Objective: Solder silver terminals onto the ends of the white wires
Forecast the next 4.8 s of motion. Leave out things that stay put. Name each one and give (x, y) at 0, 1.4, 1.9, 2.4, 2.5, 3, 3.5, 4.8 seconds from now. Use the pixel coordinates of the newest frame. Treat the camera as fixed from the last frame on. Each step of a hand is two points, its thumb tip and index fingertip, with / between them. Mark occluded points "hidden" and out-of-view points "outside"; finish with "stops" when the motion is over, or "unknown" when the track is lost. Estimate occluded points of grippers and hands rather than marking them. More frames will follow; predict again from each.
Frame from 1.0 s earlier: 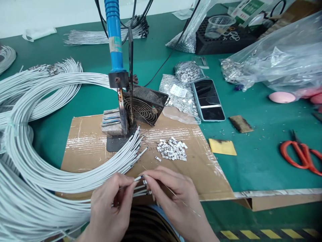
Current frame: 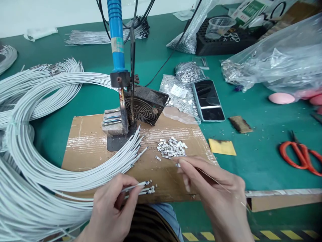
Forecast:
white wire: (129, 188) (124, 193) (121, 194) (122, 190) (121, 191) (117, 189) (116, 185) (116, 186)
small silver terminal: (178, 165) (146, 189) (140, 189) (140, 178) (138, 178) (148, 178) (141, 175) (137, 176)
thin solder wire: (217, 183) (174, 186) (177, 198) (168, 190) (169, 199) (171, 192) (173, 185) (168, 193)
left hand: (134, 185)/(137, 190) (136, 184)/(137, 193) (135, 185)/(130, 200) (134, 176)/(136, 192) (134, 173)/(135, 186) (138, 181)/(133, 186) (136, 173)/(130, 178) (138, 176)/(132, 181)
right hand: (175, 161)/(169, 160) (144, 182)/(134, 184) (141, 188)/(134, 197) (139, 175)/(135, 183) (140, 177)/(134, 182) (154, 175)/(146, 182) (141, 174)/(138, 173) (141, 178)/(135, 180)

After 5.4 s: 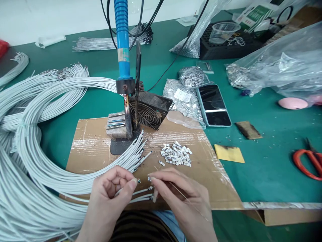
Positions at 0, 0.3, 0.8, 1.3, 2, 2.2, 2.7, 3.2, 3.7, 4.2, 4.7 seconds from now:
white wire: (120, 191) (120, 191) (120, 192) (121, 191) (120, 187) (121, 184) (118, 170) (115, 157) (115, 152) stops
small silver terminal: (149, 179) (142, 183) (146, 180) (143, 182) (141, 179) (140, 177) (137, 160) (132, 147) (132, 143) stops
thin solder wire: (185, 198) (177, 197) (180, 195) (180, 194) (177, 191) (175, 190) (167, 178) (160, 168) (161, 160) stops
left hand: (142, 180)/(135, 186) (143, 181)/(135, 186) (142, 182)/(135, 187) (143, 184)/(136, 186) (141, 177)/(135, 186) (138, 174)/(136, 183) (132, 160)/(131, 167) (131, 147)/(127, 152) (127, 141)/(127, 147) stops
right hand: (152, 177)/(148, 179) (144, 184)/(141, 186) (146, 179)/(144, 180) (145, 178)/(142, 176) (144, 175)/(140, 170) (144, 175)/(137, 172) (161, 162)/(158, 174) (145, 154)/(148, 167) (143, 148)/(146, 157) stops

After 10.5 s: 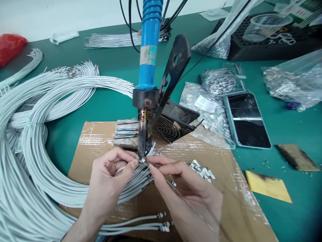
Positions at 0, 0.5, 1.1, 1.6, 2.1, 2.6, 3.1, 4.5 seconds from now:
white wire: (120, 169) (120, 169) (123, 188) (126, 222) (127, 226) (127, 220) (127, 220) (134, 220)
small silver terminal: (143, 160) (142, 161) (146, 174) (148, 197) (149, 200) (148, 197) (149, 200) (166, 222)
thin solder wire: (183, 198) (184, 203) (189, 215) (187, 221) (188, 223) (188, 220) (192, 227) outside
left hand: (139, 159)/(136, 165) (137, 159)/(135, 165) (143, 175)/(137, 183) (157, 209)/(141, 210) (161, 214)/(142, 214) (155, 207)/(142, 211) (152, 206)/(141, 209) (121, 217)/(132, 219)
right hand: (151, 166)/(153, 178) (150, 166)/(152, 180) (159, 170)/(154, 179) (150, 182)/(153, 201) (150, 185)/(152, 205) (150, 184)/(154, 204) (152, 189)/(156, 208) (177, 184)/(174, 186)

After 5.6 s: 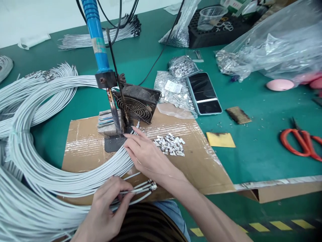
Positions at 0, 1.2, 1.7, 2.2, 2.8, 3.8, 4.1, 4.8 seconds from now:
thin solder wire: hidden (175, 176) (159, 185) (161, 179) (166, 186) (158, 188) (155, 194) (168, 179)
white wire: (124, 192) (112, 188) (112, 188) (112, 188) (113, 189) (112, 187) (111, 185) (112, 181)
small silver terminal: hidden (148, 163) (128, 174) (134, 185) (132, 178) (128, 175) (127, 173) (138, 167)
left hand: (129, 191)/(133, 196) (126, 177)/(127, 183) (126, 175)/(126, 185) (131, 179)/(126, 192) (128, 173)/(127, 188) (129, 168)/(125, 176) (124, 167)/(123, 176) (130, 168)/(125, 174)
right hand: (130, 146)/(124, 155) (148, 162)/(148, 168) (129, 173)/(122, 172) (128, 183)/(132, 190) (128, 174)/(129, 182) (128, 170)/(125, 177) (132, 176)/(121, 175) (141, 164)/(132, 161)

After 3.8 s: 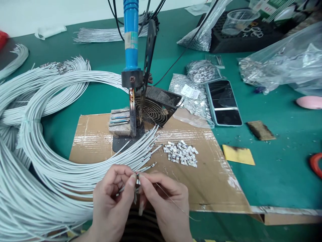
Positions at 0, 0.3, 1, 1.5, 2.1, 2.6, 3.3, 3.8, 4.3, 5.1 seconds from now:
thin solder wire: (171, 199) (169, 206) (184, 192) (177, 187) (176, 187) (174, 185) (166, 170) (165, 166) (166, 164) (167, 161)
white wire: (121, 191) (119, 188) (120, 184) (121, 184) (123, 181) (121, 168) (119, 156) (120, 154) (119, 152) (118, 149)
small silver terminal: (138, 180) (138, 177) (150, 173) (142, 175) (144, 174) (141, 159) (136, 147) (136, 144) (137, 142) (136, 140)
left hand: (140, 173)/(134, 180) (133, 170)/(131, 180) (140, 172)/(134, 178) (141, 179)/(137, 182) (140, 176)/(137, 181) (135, 162)/(132, 168) (133, 149)/(132, 155) (133, 148)/(132, 151) (132, 146)/(131, 149) (132, 140)/(131, 144)
right hand: (139, 175)/(134, 182) (142, 181)/(132, 180) (153, 170)/(144, 167) (145, 172)/(139, 169) (150, 169)/(139, 168) (159, 162)/(159, 177) (148, 152)/(149, 163) (147, 148)/(149, 159) (145, 147)/(148, 155) (145, 144)/(148, 154)

